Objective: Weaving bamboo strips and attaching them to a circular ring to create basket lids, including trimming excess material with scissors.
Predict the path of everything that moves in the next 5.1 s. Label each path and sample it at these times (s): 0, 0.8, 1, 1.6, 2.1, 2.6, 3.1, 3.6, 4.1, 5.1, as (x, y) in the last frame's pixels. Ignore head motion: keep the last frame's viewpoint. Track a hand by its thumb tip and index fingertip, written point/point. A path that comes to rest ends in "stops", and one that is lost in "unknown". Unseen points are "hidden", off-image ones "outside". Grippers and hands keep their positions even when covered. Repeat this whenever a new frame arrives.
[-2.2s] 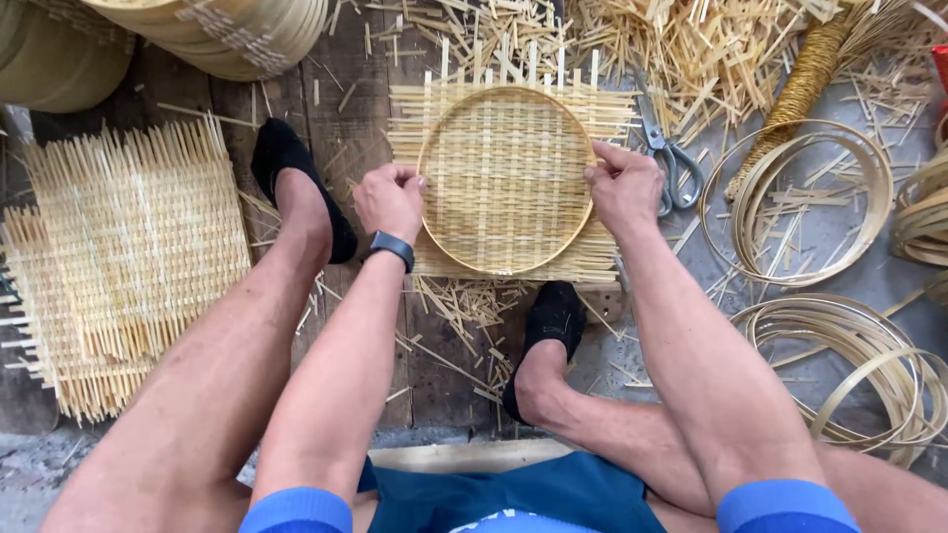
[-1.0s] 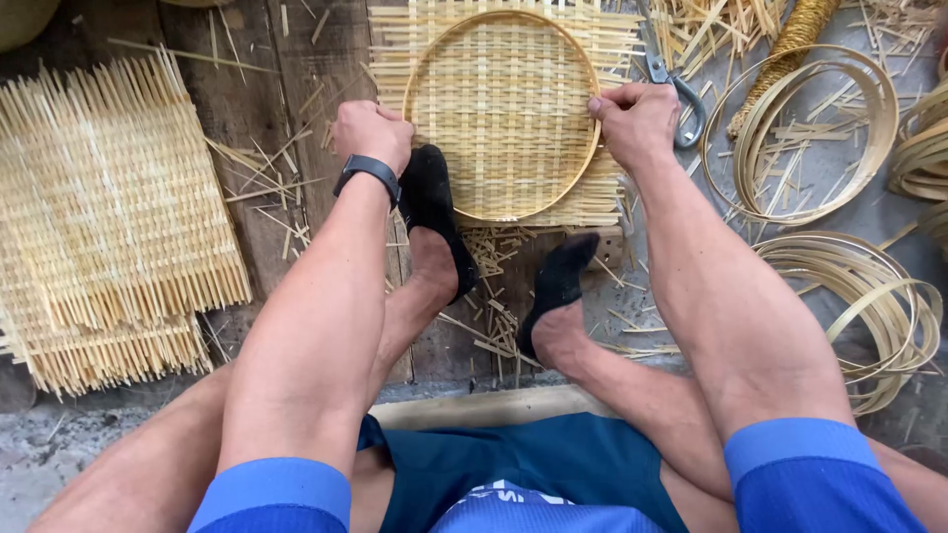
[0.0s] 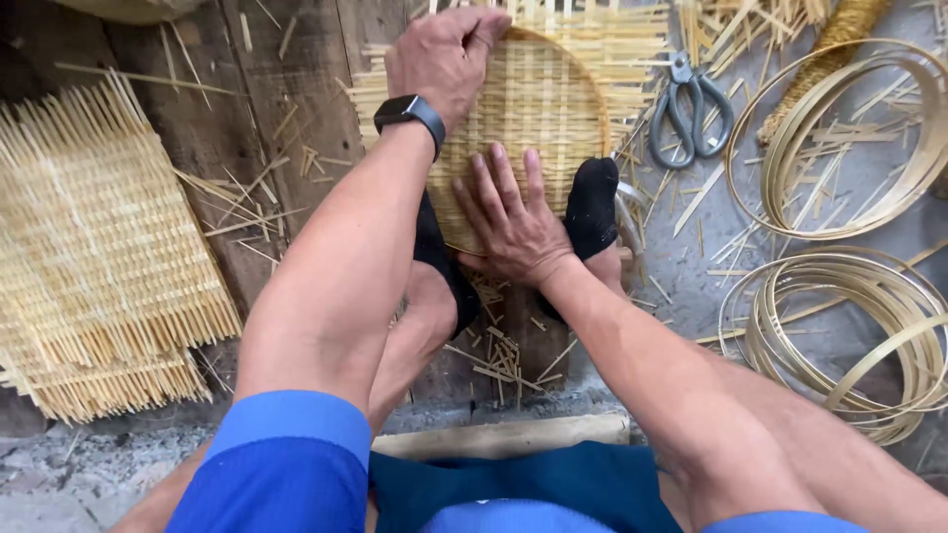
bamboo ring: (504, 145) (498, 151) (496, 159) (481, 169) (487, 157) (484, 134) (487, 159) (480, 166) (482, 160) (496, 164)
woven bamboo mat: (511, 126) (496, 156) (497, 160) (483, 167) (485, 163) (485, 136) (492, 148) (485, 153) (486, 151) (496, 160)
metal scissors: (686, 92) (686, 92) (686, 92) (686, 92) (686, 92) (686, 92) (686, 92) (665, 109) (659, 224) (607, 124)
left hand: (503, 15)/(493, 16) (493, 26)/(474, 45) (485, 23)/(475, 56) (473, 34)/(460, 59) (394, 71)/(390, 100) (452, 55)/(403, 52) (467, 256)/(480, 251) (511, 208)/(514, 116) (530, 164)/(467, 99) (531, 174)/(464, 113)
right hand: (456, 256)/(457, 175) (523, 38)/(523, 42) (514, 42)/(523, 60) (556, 44)/(545, 79) (403, 51)/(432, 61) (724, 85)/(726, 71) (671, 164)/(677, 160) (657, 168)/(685, 128) (639, 241)/(675, 216) (613, 138)/(643, 141)

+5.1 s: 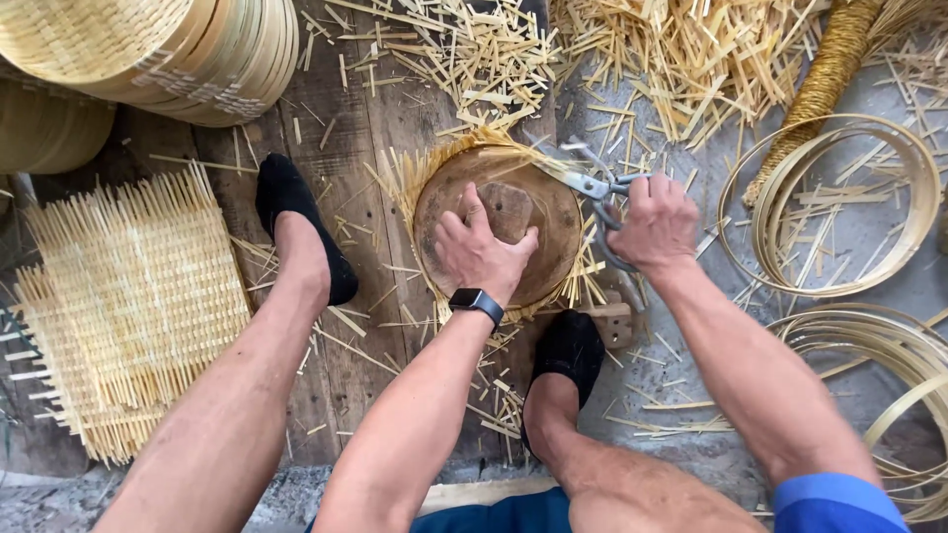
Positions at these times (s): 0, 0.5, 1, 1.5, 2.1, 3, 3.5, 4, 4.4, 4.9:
left hand: (531, 236)/(468, 184) (526, 252)/(482, 179) (513, 266)/(502, 185) (539, 276)/(512, 201) (519, 293)/(524, 229) (512, 267)/(454, 193) (501, 281)/(500, 189) (533, 261)/(503, 197) (510, 276)/(512, 206) (529, 271)/(508, 210)
right hand: (613, 202)/(643, 205) (640, 199)/(652, 197) (643, 201)/(655, 199) (637, 202)/(644, 196) (605, 200)/(637, 185) (612, 206)/(637, 193) (604, 211)/(640, 183) (599, 202)/(630, 176) (610, 198)/(640, 186) (598, 197)/(638, 173)

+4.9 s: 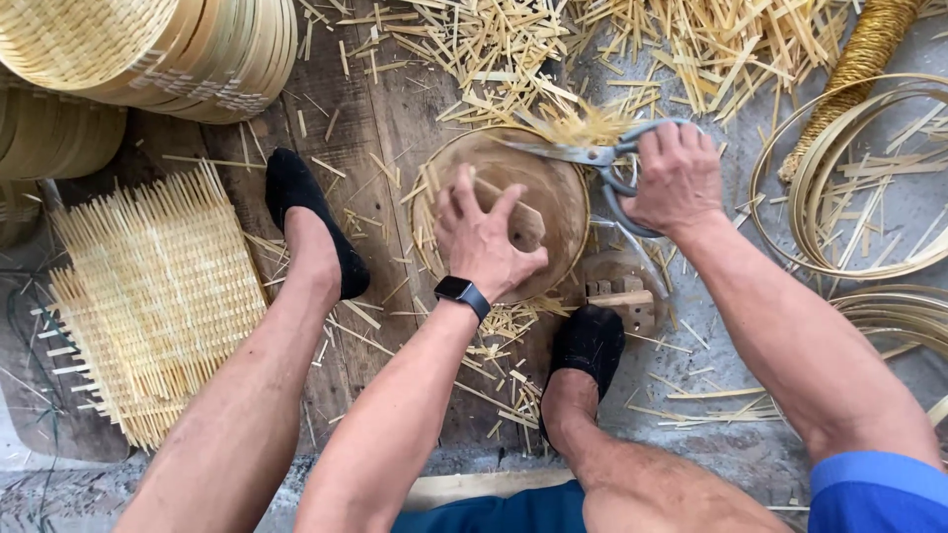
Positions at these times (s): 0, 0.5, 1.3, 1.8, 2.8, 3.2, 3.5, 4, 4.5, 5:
bamboo ring: (499, 215) (498, 221) (502, 224) (504, 217) (502, 224) (503, 231) (505, 231) (520, 218) (501, 210) (540, 132)
round wooden mold: (499, 215) (498, 221) (502, 224) (504, 217) (505, 230) (502, 231) (505, 231) (520, 218) (501, 208) (556, 144)
metal scissors: (604, 157) (611, 167) (614, 187) (620, 186) (704, 151) stops
left hand: (541, 254)/(517, 192) (522, 276)/(523, 213) (543, 262)/(520, 204) (550, 252)/(517, 197) (542, 137)/(525, 139) (471, 128)/(468, 135) (431, 204)/(428, 205) (463, 272)/(466, 268) (441, 254)/(440, 260) (494, 206)/(466, 166)
right hand: (612, 174)/(654, 146) (622, 192)/(658, 154) (641, 205)/(654, 197) (626, 210)/(663, 191) (581, 201)/(585, 202) (581, 220)/(593, 206) (585, 242)/(581, 236) (581, 266)/(574, 267) (568, 251)/(601, 201) (544, 177)/(539, 173)

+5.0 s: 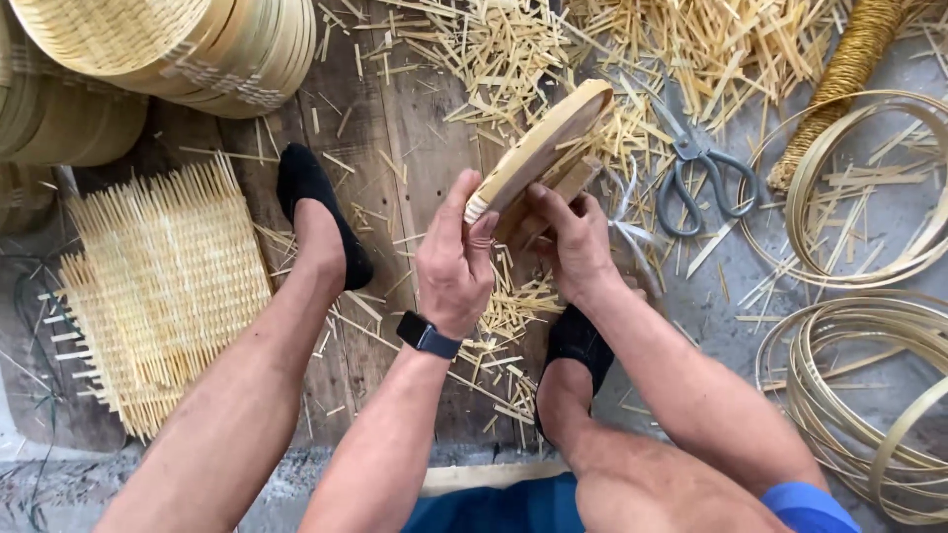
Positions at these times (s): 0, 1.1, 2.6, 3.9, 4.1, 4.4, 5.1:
bamboo ring: (536, 148) (384, 167) (225, 3) hidden hidden hidden hidden
woven bamboo mat: (530, 144) (386, 166) (246, 6) outside stops
round wooden mold: (551, 160) (601, 235) (492, 214) (492, 214) (492, 214) (492, 214) hidden
woven bamboo mat: (170, 271) (170, 271) (170, 271) (170, 271) (158, 295) (140, 305) (449, 231)
left hand: (490, 215)/(466, 177) (260, 147)/(309, 138) (238, 93)/(267, 88) (275, 317)/(207, 291) (281, 309)/(212, 304) (211, 316)/(204, 319) (379, 340)/(413, 296)
right hand: (539, 190)/(535, 187) (644, 251)/(602, 224) (534, 323)/(532, 319) (561, 318)/(564, 313) (553, 331)/(552, 325) (557, 329)/(558, 324) (661, 228)/(595, 216)

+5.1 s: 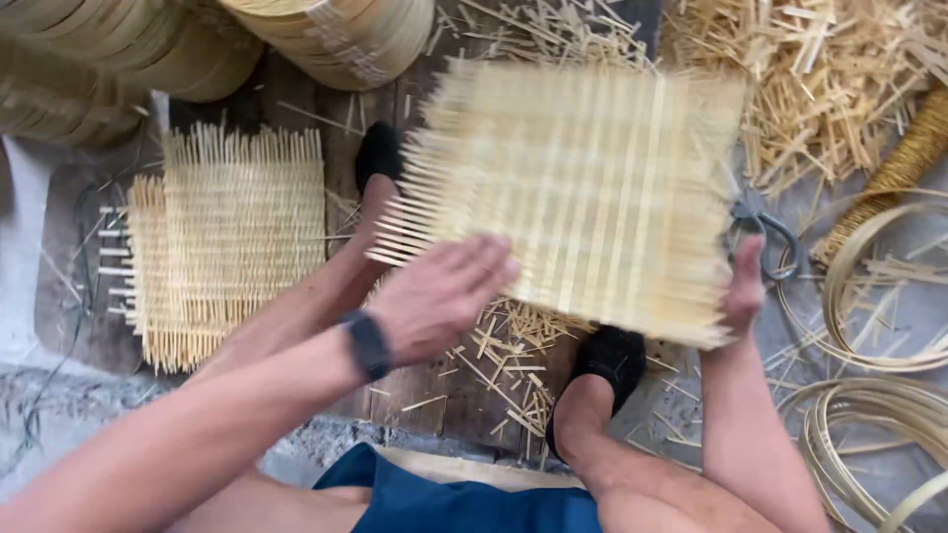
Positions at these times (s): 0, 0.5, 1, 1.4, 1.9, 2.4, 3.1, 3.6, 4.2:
woven bamboo mat: (563, 200) (578, 207) (575, 188) (593, 211) stops
bamboo ring: (867, 281) (867, 281) (900, 263) outside outside outside outside outside outside
left hand: (466, 293)/(511, 256) (486, 201)/(479, 192) (483, 198)/(432, 163) (462, 168)/(410, 132) (572, 195)/(556, 156) (688, 260)/(696, 219) (403, 94)/(404, 52) (384, 126)/(400, 105) (489, 117)/(538, 108)
right hand: (747, 240)/(677, 223) (654, 233)/(653, 224) (801, 297)/(808, 297) (932, 366)/(947, 369) outside outside outside (947, 322)/outside outside

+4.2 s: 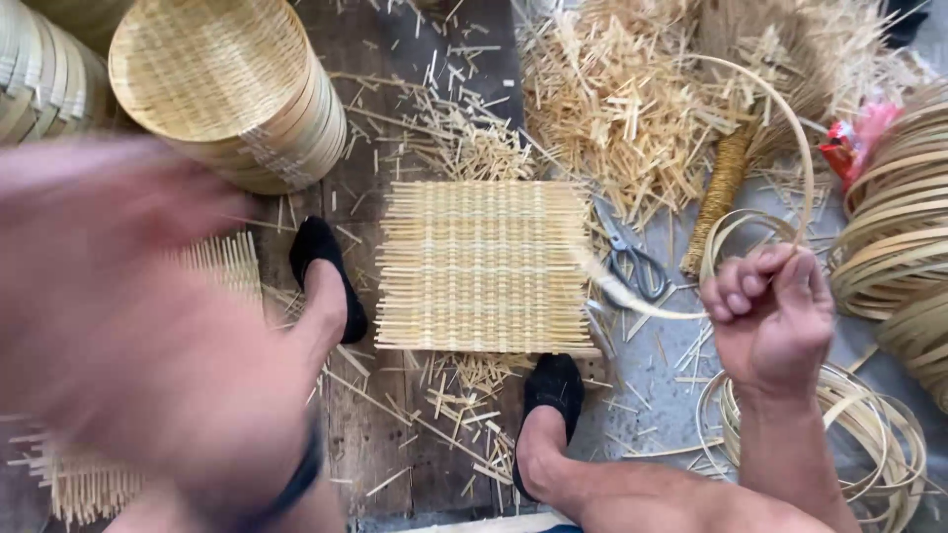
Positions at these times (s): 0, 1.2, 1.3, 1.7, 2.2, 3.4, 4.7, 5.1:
woven bamboo mat: (486, 266) (486, 266) (486, 266) (486, 266) (486, 266) (486, 266) (501, 236) (506, 238)
bamboo ring: (689, 185) (548, 234) (544, 243) (520, 255) (494, 252) (490, 263) (497, 242) (504, 247)
left hand: (395, 186)/(431, 178) (561, 301)/(543, 278) (453, 211)/(427, 181) (419, 153)/(413, 187) (387, 198)/(397, 224) (413, 268)/(405, 267) (483, 198)/(486, 195) (488, 201)/(486, 200)
right hand: (813, 256)/(768, 277) (678, 186)/(641, 194) (677, 178)/(642, 194) (615, 184)/(600, 214) (594, 207)/(573, 223) (558, 260)/(566, 252) (452, 346)/(452, 293) (458, 338)/(450, 296)

